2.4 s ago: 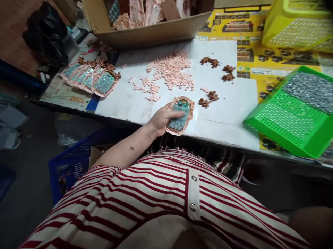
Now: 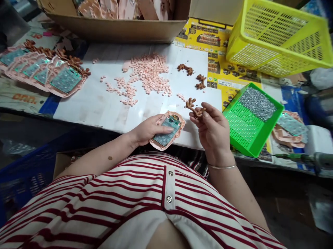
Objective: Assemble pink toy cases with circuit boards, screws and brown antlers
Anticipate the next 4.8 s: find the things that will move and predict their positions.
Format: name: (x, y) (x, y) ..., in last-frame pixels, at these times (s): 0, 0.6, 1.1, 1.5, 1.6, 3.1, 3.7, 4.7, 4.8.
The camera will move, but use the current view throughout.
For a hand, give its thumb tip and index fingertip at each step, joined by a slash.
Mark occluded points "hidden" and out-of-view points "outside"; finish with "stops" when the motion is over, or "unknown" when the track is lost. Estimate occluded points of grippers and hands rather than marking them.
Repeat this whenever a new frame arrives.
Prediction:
pink toy case with fitted circuit board: (168, 131) (168, 132) (167, 132) (165, 132) (167, 130) (161, 132) (68, 85) hidden hidden
brown antler piece: (195, 109) (184, 115) (179, 115) (178, 115) (178, 113) (176, 119) (83, 76) (80, 69) (80, 67)
pink toy case shell: hidden hidden hidden hidden hidden hidden hidden outside (126, 2)
green and brown circuit board with wired speaker: hidden hidden hidden hidden hidden hidden hidden (145, 6) (149, 19)
left hand: (176, 130)/(178, 123) (179, 132)/(177, 123) (179, 132)/(178, 125) (176, 132)/(179, 127) (176, 130)/(179, 125) (169, 133)/(172, 124) (79, 87)/(69, 75) outside unknown
right hand: (202, 111)/(202, 105) (190, 119)/(190, 111) (189, 119)/(188, 112) (186, 122)/(182, 116) (189, 115)/(186, 109) (194, 108)/(188, 105) (180, 117)/(180, 120) (177, 114)/(175, 119) (177, 115)/(175, 118)

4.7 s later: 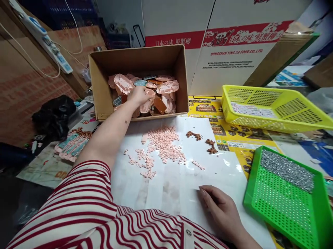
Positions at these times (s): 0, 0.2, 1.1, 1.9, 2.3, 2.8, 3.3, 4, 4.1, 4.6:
pink toy case shell: (147, 99) (148, 107) (168, 203) (190, 227) (181, 218) (180, 216) (187, 223) (210, 222) (211, 220) outside
green and brown circuit board with wired speaker: (159, 104) (162, 112) (193, 182) (211, 208) (204, 197) (195, 199) (205, 206) (216, 198) (217, 196) outside
right hand: (200, 191)/(197, 190) (200, 190)/(197, 189) (194, 215)/(187, 189) outside/(205, 214) (215, 248)/(203, 206) (201, 226)/(195, 215) (196, 240)/(189, 223) (198, 226)/(196, 218) (197, 221)/(197, 214) (233, 236)/(229, 215)

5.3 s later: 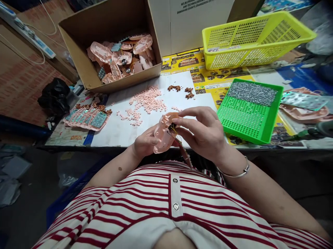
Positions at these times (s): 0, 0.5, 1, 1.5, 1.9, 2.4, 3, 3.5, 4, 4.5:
pink toy case shell: (165, 133) (170, 134) (172, 139) (173, 142) (172, 143) (173, 144) (160, 132) (164, 148) (166, 149) (168, 151)
green and brown circuit board with wired speaker: (184, 154) (187, 150) (194, 155) (194, 159) (194, 159) (192, 159) (179, 141) (182, 126) (177, 122) (183, 124)
left hand: (160, 141)/(176, 119) (169, 141)/(177, 120) (169, 144)/(181, 128) (169, 148)/(183, 130) (168, 148)/(182, 137) (169, 150)/(183, 132) (163, 117)/(162, 118) (164, 125)/(174, 137) (176, 136)/(177, 142) (181, 146)/(177, 138)
right hand: (175, 129)/(169, 122) (178, 127)/(178, 122) (184, 130)/(179, 124) (186, 131)/(182, 126) (186, 135)/(180, 129) (184, 135)/(179, 130) (176, 151)/(173, 123) (180, 128)/(180, 135) (174, 122)/(182, 133) (179, 122)/(186, 131)

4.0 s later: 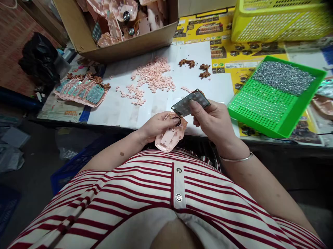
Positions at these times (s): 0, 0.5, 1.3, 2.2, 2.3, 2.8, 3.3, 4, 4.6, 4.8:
pink toy case shell: (171, 133) (173, 135) (172, 134) (174, 133) (174, 133) (174, 133) (176, 135) (177, 136) stops
green and brown circuit board with wired speaker: (190, 103) (197, 105) (202, 117) (201, 110) (200, 110) (200, 110) (198, 111) (200, 113) (197, 120) (196, 123)
left hand: (186, 119)/(184, 127) (189, 131)/(184, 122) (185, 129)/(184, 122) (187, 126)/(184, 120) (187, 124)/(185, 120) (188, 126)/(186, 121) (186, 131)/(186, 124) (188, 129)/(186, 126) (188, 126)/(185, 124) (188, 124)/(184, 125)
right hand: (189, 102)/(193, 117) (194, 103)/(198, 115) (197, 120)/(201, 111) (198, 108)/(199, 103) (198, 108)/(199, 102) (199, 106)/(198, 95) (194, 109)/(196, 94) (197, 114)/(195, 97) (193, 125)/(188, 117) (192, 127)/(186, 119)

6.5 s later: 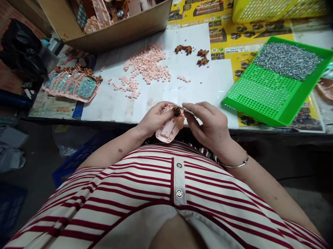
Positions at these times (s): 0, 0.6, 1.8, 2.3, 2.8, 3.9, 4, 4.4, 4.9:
pink toy case shell: (170, 124) (172, 126) (170, 118) (171, 120) (167, 119) (178, 121) (178, 122) (175, 120) (174, 119)
green and brown circuit board with wired speaker: (191, 112) (184, 115) (171, 116) (171, 119) (168, 119) (179, 121) (178, 122) (176, 120) (175, 118)
left hand: (178, 109)/(175, 107) (178, 110)/(177, 108) (173, 105)/(170, 98) (168, 115)/(176, 104) (172, 115)/(174, 105) (189, 123)/(187, 113) (189, 123)/(187, 114) (188, 122)/(185, 113) (185, 118)/(184, 110)
right hand: (188, 115)/(178, 106) (183, 119)/(175, 109) (171, 128)/(167, 117) (165, 135)/(166, 119) (161, 141)/(165, 120) (175, 128)/(183, 101) (175, 126)/(180, 104) (177, 125)/(183, 106) (172, 127)/(181, 102)

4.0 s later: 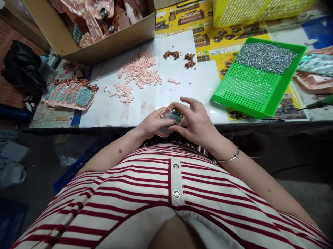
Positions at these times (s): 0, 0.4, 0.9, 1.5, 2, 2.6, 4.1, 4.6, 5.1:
pink toy case shell: (170, 121) (168, 120) (167, 119) (167, 118) (167, 117) (167, 118) (192, 101) (203, 112) (202, 107)
green and brown circuit board with wired speaker: (171, 121) (168, 120) (167, 118) (168, 117) (168, 117) (168, 118) (192, 101) (204, 112) (203, 107)
electric screwdriver: (324, 103) hidden hidden hidden hidden hidden hidden hidden outside
left hand: (179, 122)/(178, 113) (178, 120)/(176, 112) (176, 117)/(176, 109) (177, 117)/(177, 110) (178, 116)/(176, 111) (177, 116)/(176, 111) (202, 96)/(200, 95) (218, 110)/(216, 106) (217, 104)/(215, 101)

